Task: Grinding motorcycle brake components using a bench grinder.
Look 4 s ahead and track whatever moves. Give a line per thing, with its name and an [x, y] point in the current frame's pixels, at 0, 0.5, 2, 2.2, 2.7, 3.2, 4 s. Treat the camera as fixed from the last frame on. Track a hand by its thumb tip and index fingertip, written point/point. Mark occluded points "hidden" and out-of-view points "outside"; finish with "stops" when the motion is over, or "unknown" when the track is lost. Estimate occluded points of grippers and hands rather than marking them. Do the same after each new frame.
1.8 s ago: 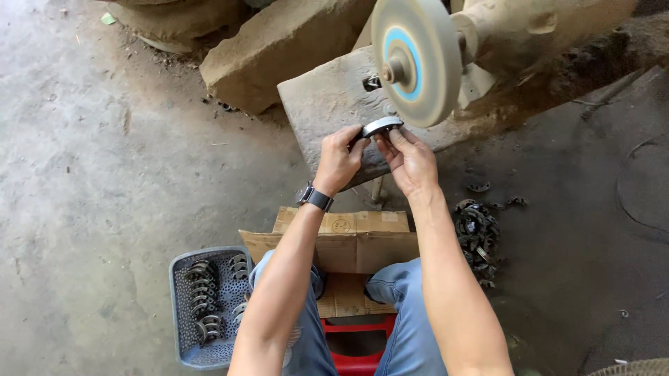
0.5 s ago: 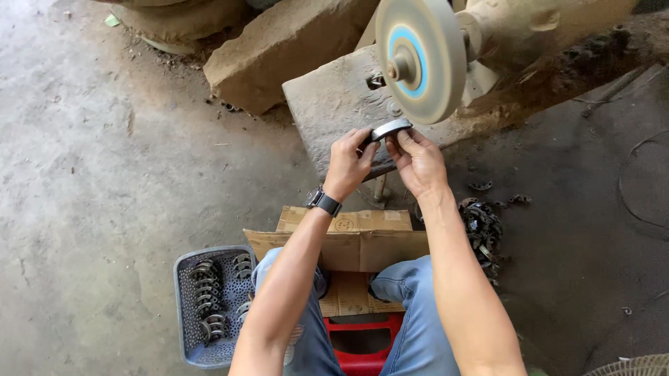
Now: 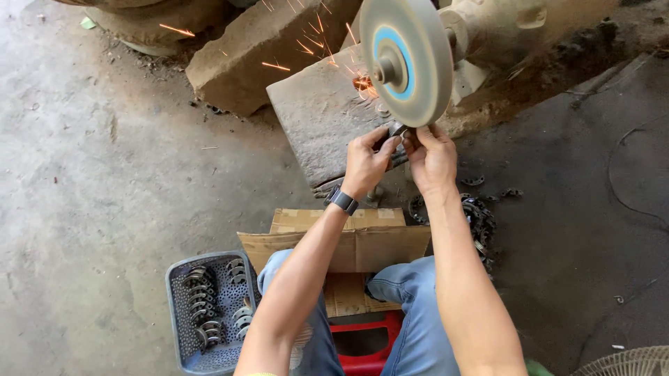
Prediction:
curved metal brake shoe: [397, 129] [412, 129] [390, 116] [391, 114] [369, 113] [394, 127] [381, 119]
left hand: [398, 138]/[395, 142] [411, 135]/[410, 140] [389, 123]/[384, 112] [387, 122]/[383, 112] [354, 131]/[351, 120] [381, 127]/[379, 136] [371, 135]/[372, 148]
right hand: [425, 123]/[421, 114] [437, 117]/[434, 109] [415, 121]/[407, 116] [410, 121]/[402, 118] [384, 119]/[377, 117] [407, 132]/[401, 131] [394, 117]/[387, 116]

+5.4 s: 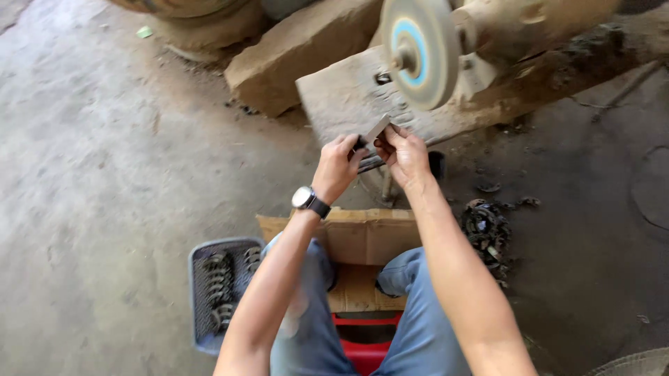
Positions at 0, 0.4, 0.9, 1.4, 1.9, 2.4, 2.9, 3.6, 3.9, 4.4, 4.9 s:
curved metal brake shoe: [377, 128] [332, 196] [368, 195] [394, 123] [390, 117] [386, 118] [385, 119] [379, 124] [391, 128] [394, 125] [370, 124]
left hand: [365, 149]/[361, 141] [333, 230]/[330, 207] [353, 224]/[361, 207] [377, 137]/[374, 136] [376, 134]/[373, 132] [375, 132]/[373, 123] [376, 130]/[373, 120] [364, 135]/[361, 123] [381, 136]/[376, 128] [390, 132]/[387, 125] [358, 139]/[356, 133]
right hand: [392, 125]/[386, 121] [338, 184]/[332, 182] [381, 188]/[367, 184] [406, 131]/[400, 126] [403, 122]/[397, 119] [402, 124]/[397, 120] [404, 124]/[398, 121] [394, 130]/[389, 125] [407, 133]/[400, 130] [413, 132]/[409, 129] [386, 128]/[381, 124]

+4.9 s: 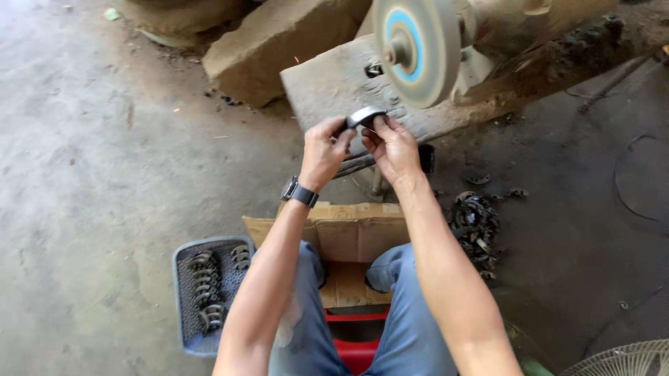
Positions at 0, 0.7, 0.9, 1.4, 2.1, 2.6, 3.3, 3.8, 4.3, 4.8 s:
curved metal brake shoe: [365, 115] [260, 219] [202, 220] [231, 262] hidden hidden hidden hidden hidden hidden
curved metal brake shoe: hidden hidden hidden hidden hidden hidden hidden [449, 216] [388, 151] [372, 145]
small dark grip pad: hidden hidden [222, 216] [197, 238] [292, 204] hidden hidden hidden hidden hidden
left hand: [353, 131]/[351, 124] [269, 257]/[262, 231] [221, 252]/[214, 234] [235, 274]/[232, 269] [226, 254]/[220, 250] [366, 271]/[376, 253] [453, 300]/[462, 282] [412, 261]/[413, 243] [375, 172]/[373, 166] [364, 153]/[361, 146]
right hand: [381, 118]/[376, 115] [263, 209]/[253, 205] [225, 221]/[220, 216] [200, 241]/[189, 233] [294, 210]/[287, 202] [507, 251]/[501, 252] [428, 262]/[439, 267] [454, 220]/[460, 210] [400, 156]/[396, 146] [394, 148]/[391, 142]

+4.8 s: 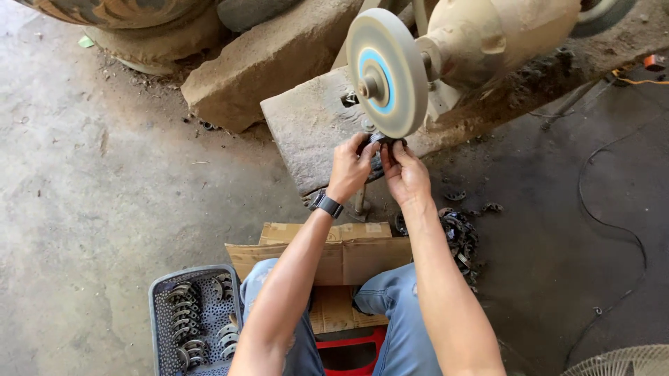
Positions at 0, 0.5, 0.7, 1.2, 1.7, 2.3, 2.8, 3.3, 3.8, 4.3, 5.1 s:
left hand: [375, 144]/[372, 138] [373, 140]/[370, 134] [374, 141]/[372, 134] [382, 142]/[380, 135] [386, 141]/[383, 134] [379, 145]/[378, 141] [364, 152]/[361, 142] [365, 149]/[362, 138] [370, 148]/[367, 138] stops

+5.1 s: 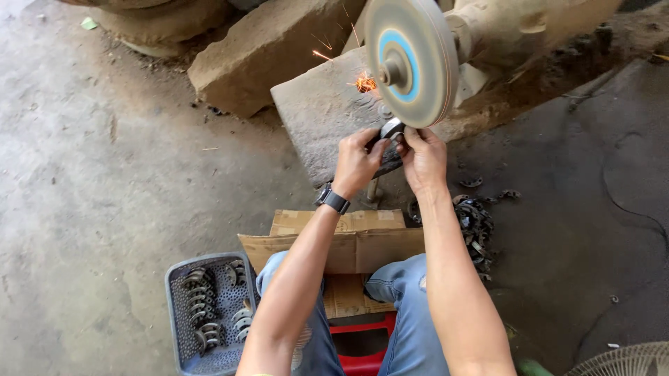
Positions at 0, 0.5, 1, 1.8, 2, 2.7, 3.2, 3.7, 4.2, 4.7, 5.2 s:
right hand: [407, 126]/[403, 118] [419, 125]/[417, 116] [408, 126]/[405, 118] [419, 126]/[416, 117] [421, 125]/[415, 118] [420, 126]/[415, 119] [417, 123]/[414, 116] [414, 122]/[411, 114] [400, 131]/[395, 124] [397, 125]/[392, 120] [396, 125]/[392, 120]

